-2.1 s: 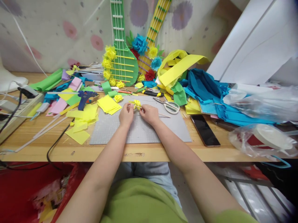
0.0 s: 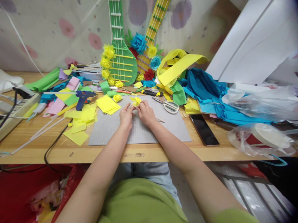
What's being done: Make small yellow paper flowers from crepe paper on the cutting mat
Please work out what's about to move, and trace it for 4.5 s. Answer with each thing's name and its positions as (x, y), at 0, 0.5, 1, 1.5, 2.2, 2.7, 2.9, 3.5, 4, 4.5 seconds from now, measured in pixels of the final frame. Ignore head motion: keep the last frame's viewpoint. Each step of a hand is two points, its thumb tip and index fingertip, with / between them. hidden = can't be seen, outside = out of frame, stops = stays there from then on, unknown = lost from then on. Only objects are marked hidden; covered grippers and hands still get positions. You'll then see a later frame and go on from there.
yellow crepe paper flower: (136, 102) (134, 102) (132, 101) (130, 103) (130, 106) (134, 104) (135, 104) (135, 103) (134, 102) (130, 103)
thin wooden skewer: (148, 116) (147, 116) (142, 114) (141, 114) hidden hidden hidden hidden hidden (142, 113)
left hand: (133, 106)/(131, 102) (133, 105)/(129, 104) (129, 104)/(121, 110) (129, 103)/(122, 110) (131, 103)/(124, 111) (133, 104)/(129, 107) (134, 107)/(129, 107) (133, 107)/(126, 105) (133, 107)/(124, 106) (128, 106)/(120, 109)
right hand: (137, 108)/(137, 108) (136, 108)/(136, 107) (136, 112)/(137, 111) (135, 111)/(136, 112) (132, 111)/(134, 108) (135, 109)/(136, 110) (136, 110)/(136, 110) stops

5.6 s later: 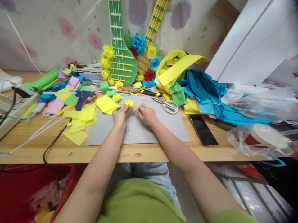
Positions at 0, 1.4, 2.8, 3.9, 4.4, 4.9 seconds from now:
yellow crepe paper flower: (130, 104) (129, 104) (125, 103) (138, 109) (142, 105) (142, 104)
thin wooden skewer: (142, 113) (141, 113) (141, 113) (151, 112) stops
left hand: (128, 106)/(120, 107) (129, 108)/(119, 107) (123, 106)/(116, 106) (133, 106)/(129, 104) (137, 109)/(136, 108) (137, 109)/(134, 107)
right hand: (136, 111)/(137, 112) (135, 111)/(136, 113) (137, 113)/(138, 112) (140, 106)/(142, 103) (142, 102)/(146, 102) (143, 102)/(148, 101)

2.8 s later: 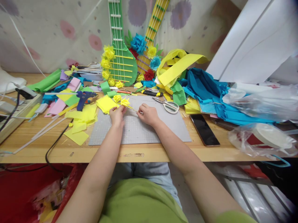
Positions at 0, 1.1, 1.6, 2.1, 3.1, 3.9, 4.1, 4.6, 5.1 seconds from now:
yellow crepe paper flower: (125, 103) (139, 109) (142, 105) (143, 104) (141, 103) (135, 101) (136, 100) (136, 100) (133, 100)
thin wooden skewer: (142, 113) (151, 112) (152, 111) (152, 111) (150, 110) (148, 113) (148, 112) (146, 114) (144, 113)
left hand: (124, 106)/(116, 107) (133, 106)/(129, 104) (138, 109)/(136, 108) (138, 109)/(135, 107) (137, 108)/(133, 107) (132, 107)/(127, 103) (133, 108)/(128, 102) (133, 108)/(129, 103) (130, 106)/(122, 106)
right hand: (138, 113)/(139, 113) (140, 106)/(142, 103) (143, 102)/(147, 102) (144, 102)/(148, 101) (141, 102)/(147, 101) (138, 108)/(136, 109) (139, 108)/(138, 109) (138, 110)/(137, 115) (137, 111)/(139, 111)

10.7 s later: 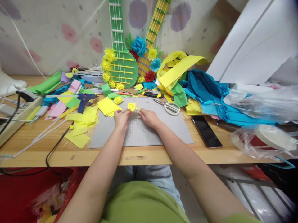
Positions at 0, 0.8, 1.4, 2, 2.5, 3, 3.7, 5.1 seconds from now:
yellow crepe paper flower: (132, 107) (133, 107) (132, 109) (140, 106) (139, 106) (139, 106) stops
thin wooden skewer: (146, 115) (148, 116) (150, 110) (151, 110) (151, 110) (151, 111) (150, 114) (149, 115)
left hand: (131, 110)/(121, 109) (131, 105)/(127, 107) (130, 109)/(125, 106) (138, 110)/(138, 109) (139, 112)/(137, 110) (136, 111)/(134, 109) (135, 110)/(130, 107) (134, 112)/(129, 105)
right hand: (139, 113)/(139, 114) (138, 114)/(140, 114) (144, 111)/(144, 109) (145, 109)/(146, 110) (146, 109)/(146, 111) (145, 109)/(145, 111) (142, 110)/(142, 111) (140, 111)/(141, 113)

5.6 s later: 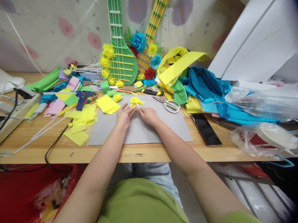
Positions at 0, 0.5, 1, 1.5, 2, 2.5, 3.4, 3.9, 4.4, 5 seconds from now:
yellow crepe paper flower: (136, 102) (132, 101) (131, 101) (133, 103) (132, 103) (131, 103) (131, 104) stops
left hand: (133, 107)/(128, 103) (129, 104)/(121, 106) (129, 103)/(120, 109) (129, 106)/(121, 106) (129, 106)/(122, 107) (129, 106)/(121, 106) (129, 107)/(122, 107) (129, 106)/(124, 106) (128, 107)/(120, 107) (127, 107)/(120, 106)

